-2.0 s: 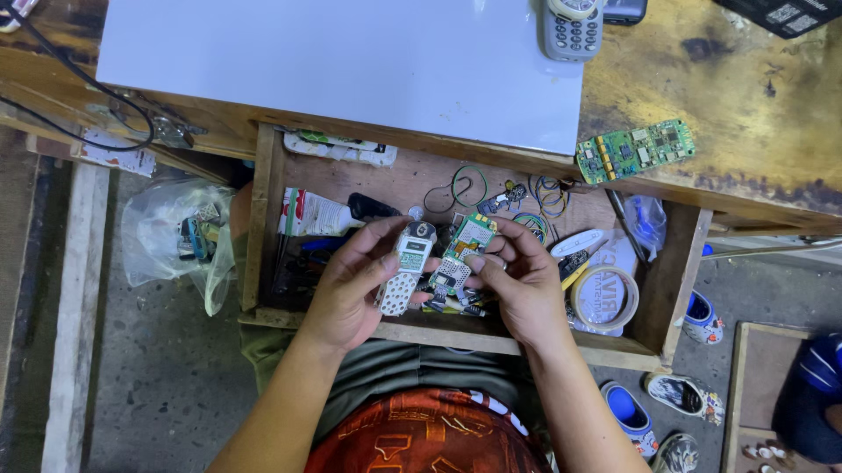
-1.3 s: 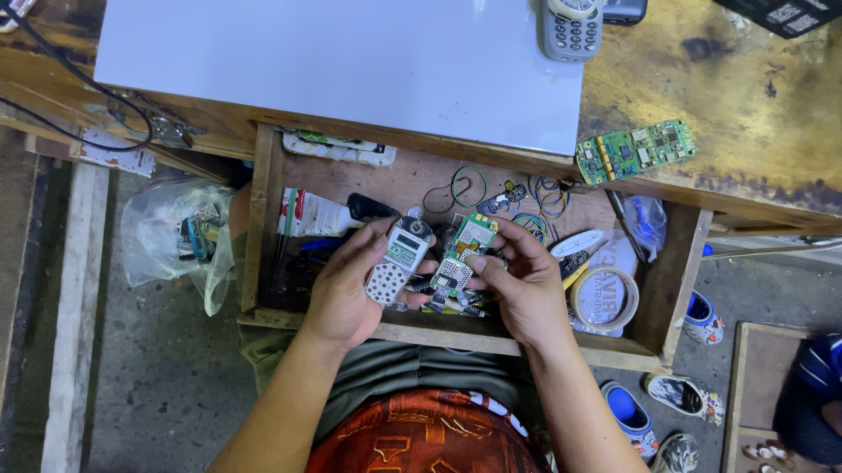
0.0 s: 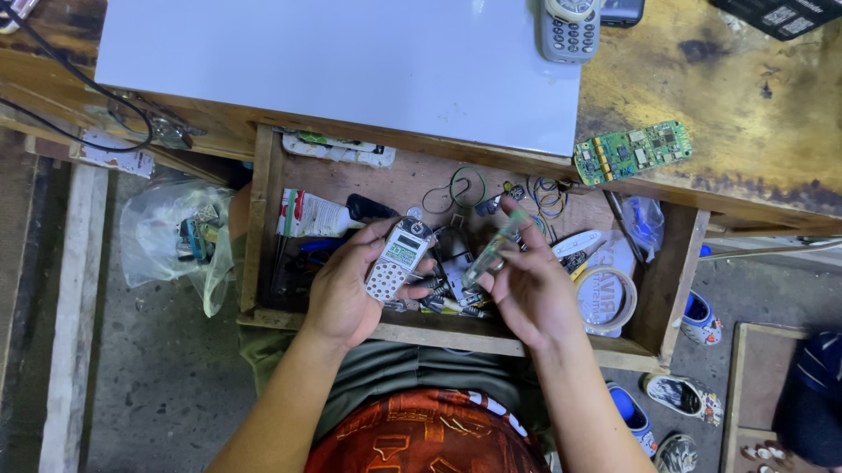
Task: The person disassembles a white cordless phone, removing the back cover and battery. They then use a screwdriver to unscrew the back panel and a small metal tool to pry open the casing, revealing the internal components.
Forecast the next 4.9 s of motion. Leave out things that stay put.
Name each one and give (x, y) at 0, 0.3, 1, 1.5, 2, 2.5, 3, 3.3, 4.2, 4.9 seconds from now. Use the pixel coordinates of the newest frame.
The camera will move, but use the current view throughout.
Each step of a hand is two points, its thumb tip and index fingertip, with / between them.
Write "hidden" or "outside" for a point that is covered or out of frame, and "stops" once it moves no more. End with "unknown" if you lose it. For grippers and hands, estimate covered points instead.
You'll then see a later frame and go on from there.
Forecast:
white phone keypad and display frame: (397, 261) (393, 261) (396, 263) (397, 262) (397, 262) (400, 263) (406, 264) (411, 265) (440, 271) (392, 216)
green circuit board with metal shields: (493, 248) (530, 279) (503, 295) (557, 225) (627, 135) (646, 145) (679, 106) stops
long green circuit board: (633, 151) (633, 151) (633, 151) (633, 151) (633, 151) (644, 153) (671, 117) (666, 129) stops
silver phone chassis: (457, 269) (457, 269) (457, 269) (457, 269) (457, 269) (457, 269) (457, 269) (457, 269) (451, 259) (395, 210)
left hand: (376, 244)/(406, 221) (374, 243)/(404, 221) (375, 245)/(408, 224) (377, 244)/(408, 223) (379, 243)/(407, 222) (381, 246)/(410, 224) (388, 248)/(410, 230) (402, 255)/(406, 242) (453, 285)/(430, 273) (393, 251)/(382, 224)
right hand: (511, 250)/(505, 202) (603, 228)/(502, 211) (522, 257)/(479, 245) (664, 210)/(714, 78) (630, 197)/(640, 82) (631, 190)/(644, 116) (653, 137)/(712, 50) (545, 251)/(567, 197) (483, 261)/(462, 256) (548, 238)/(530, 214)

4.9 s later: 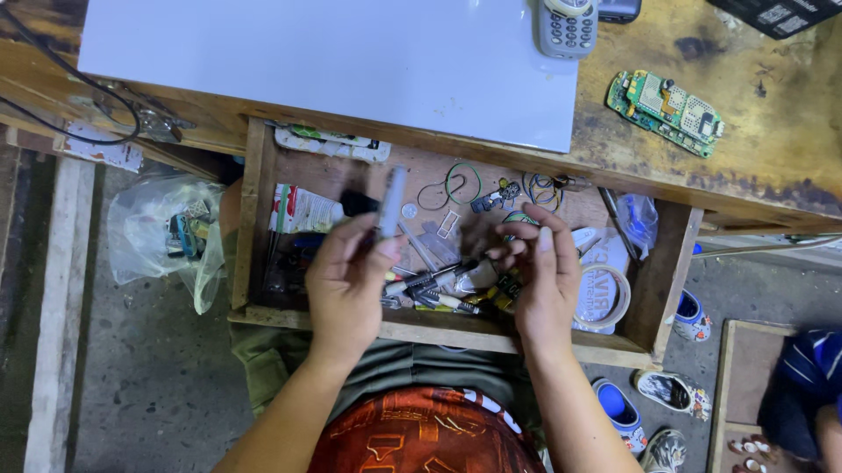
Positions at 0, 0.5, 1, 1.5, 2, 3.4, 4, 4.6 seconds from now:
white phone keypad and display frame: (389, 210) (165, 184) hidden hidden hidden hidden hidden hidden
silver phone chassis: (393, 205) (164, 171) hidden hidden hidden hidden hidden hidden
white phone handset: (570, 4) (570, 4) (570, 4) (570, 4) (570, 4) outside (462, 254) (471, 248)
left hand: (390, 246)/(380, 219) (179, 232)/(156, 222) (155, 287)/(162, 299) (155, 269)/(114, 288) (270, 322)/(247, 330) outside (435, 249)/(457, 249) (461, 283)/(453, 236)
right hand: (545, 235)/(527, 211) (400, 354)/(406, 318) (398, 350)/(406, 311) (395, 347)/(407, 308) (385, 348)/(397, 310) (436, 316)/(443, 279) (498, 248)/(490, 215) (477, 260)/(483, 207)

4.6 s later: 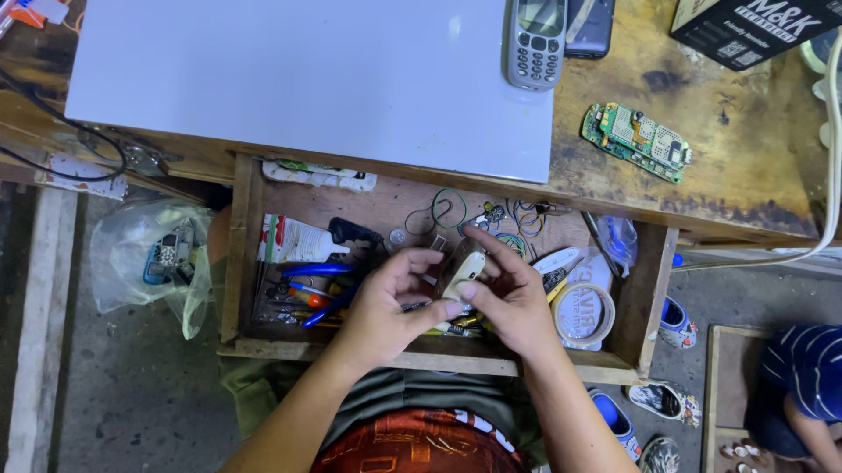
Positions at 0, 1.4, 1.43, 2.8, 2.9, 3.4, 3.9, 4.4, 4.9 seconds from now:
white phone handset: (460, 273) (455, 266) (456, 268) (460, 244) (454, 244) (466, 248) stops
left hand: (452, 309)/(443, 262) (440, 296)/(430, 263) (440, 296)/(430, 266) (439, 293)/(424, 273) (431, 288)/(429, 276) (432, 286)/(438, 282) stops
right hand: (467, 286)/(470, 233) (466, 279)/(465, 225) (468, 279)/(466, 225) (477, 269)/(478, 229) (484, 266)/(482, 229) (501, 257)/(496, 234) (510, 253)/(497, 233) (512, 258)/(499, 243) (509, 259)/(499, 244)

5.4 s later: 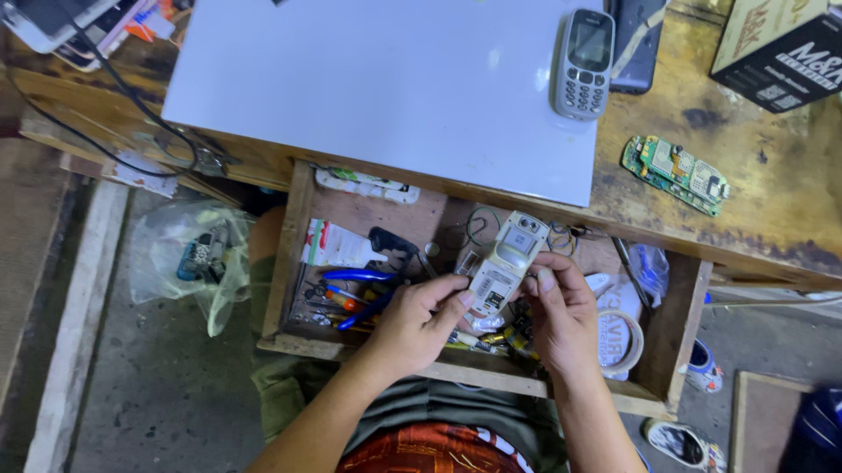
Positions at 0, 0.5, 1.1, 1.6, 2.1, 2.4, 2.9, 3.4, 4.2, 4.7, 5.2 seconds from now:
white phone handset: (507, 265) (531, 301) (532, 275) (530, 280) (536, 304) (532, 296) (531, 294) (530, 292) (517, 288) (531, 290) (534, 289)
left hand: (470, 297)/(475, 292) (488, 323)/(503, 329) (419, 278)/(425, 275) (195, 260)/(193, 258) (209, 305)/(233, 318) (228, 317)/(193, 311) (251, 325)/(240, 320) (253, 328)/(243, 330) (244, 316)/(237, 328) (238, 224)/(234, 211) (408, 329)/(400, 309)
right hand: (546, 279)/(537, 261) (544, 325)/(516, 273) (543, 288)/(514, 254) (548, 295)/(517, 249) (571, 275)/(508, 258) (564, 276)/(511, 256) (566, 274)/(522, 240) (565, 276)/(524, 244) (501, 287)/(533, 255) (555, 267)/(514, 245) (565, 262)/(513, 243)

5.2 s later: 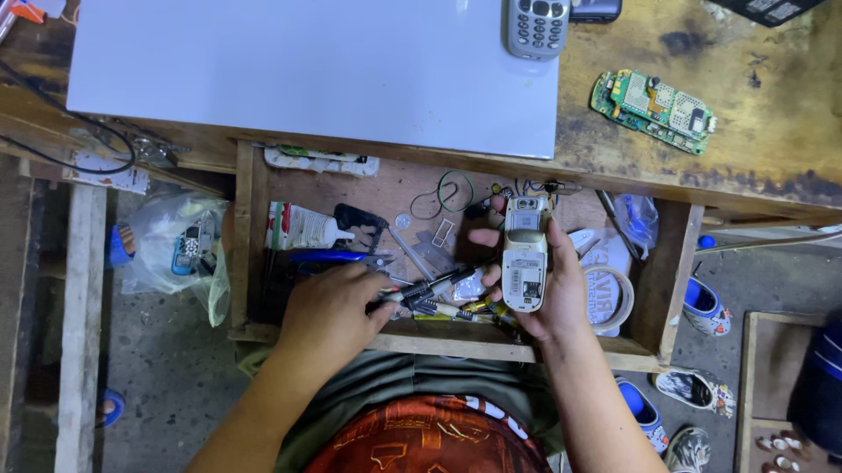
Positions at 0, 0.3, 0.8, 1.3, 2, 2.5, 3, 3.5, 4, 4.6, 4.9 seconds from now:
orange and yellow screwdriver: hidden hidden hidden (332, 291) (484, 347) (498, 330) (505, 324) (490, 322) (492, 321) (491, 326) (467, 290)
left hand: (392, 309)/(384, 288) (359, 295)/(348, 288) (328, 300)/(325, 291) (329, 299)/(330, 284) (475, 374)/(473, 335) (494, 351)/(491, 328) (500, 346)/(489, 330) (491, 331)/(489, 302) (485, 331)/(484, 296) (482, 339)/(472, 327) (453, 308)/(444, 294)
right hand: (557, 221)/(500, 206) (557, 219)/(500, 204) (555, 221)/(502, 204) (573, 231)/(501, 208) (582, 229)/(509, 205) (585, 231)/(514, 205) (576, 233)/(515, 205) (570, 235)/(516, 208) (568, 232)/(510, 206) (563, 232)/(505, 206) (558, 231)/(497, 207)

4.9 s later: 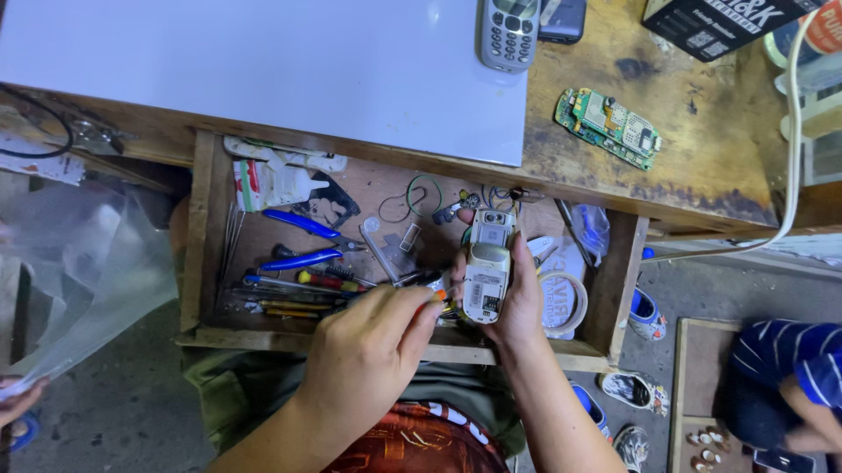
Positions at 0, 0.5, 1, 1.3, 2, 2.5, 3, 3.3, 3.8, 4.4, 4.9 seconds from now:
white phone handset: (488, 267) (478, 269) (476, 272) (477, 267) (474, 267) (478, 268) (484, 262) (481, 263) (474, 265) (470, 267) (480, 262)
orange and yellow screwdriver: (438, 296) (437, 296) (431, 295) (415, 299) (415, 298) (417, 295) (430, 321) hidden hidden hidden (422, 318)
left hand: (434, 312)/(425, 299) (439, 317)/(430, 302) (424, 299)/(415, 281) (417, 314)/(413, 271) (424, 307)/(413, 271) (415, 310)/(419, 277) (427, 340)/(433, 318) (427, 343)/(434, 324) (437, 338)/(433, 324) (436, 316)/(428, 298) (437, 327)/(425, 290)
right hand: (526, 238)/(467, 215) (512, 241)/(462, 222) (505, 244)/(460, 222) (507, 238)/(460, 235) (507, 238)/(459, 222) (509, 237)/(460, 217) (517, 231)/(463, 210) (515, 232)/(462, 213) (508, 236)/(459, 218) (500, 238)/(453, 224) (509, 233)/(461, 219)

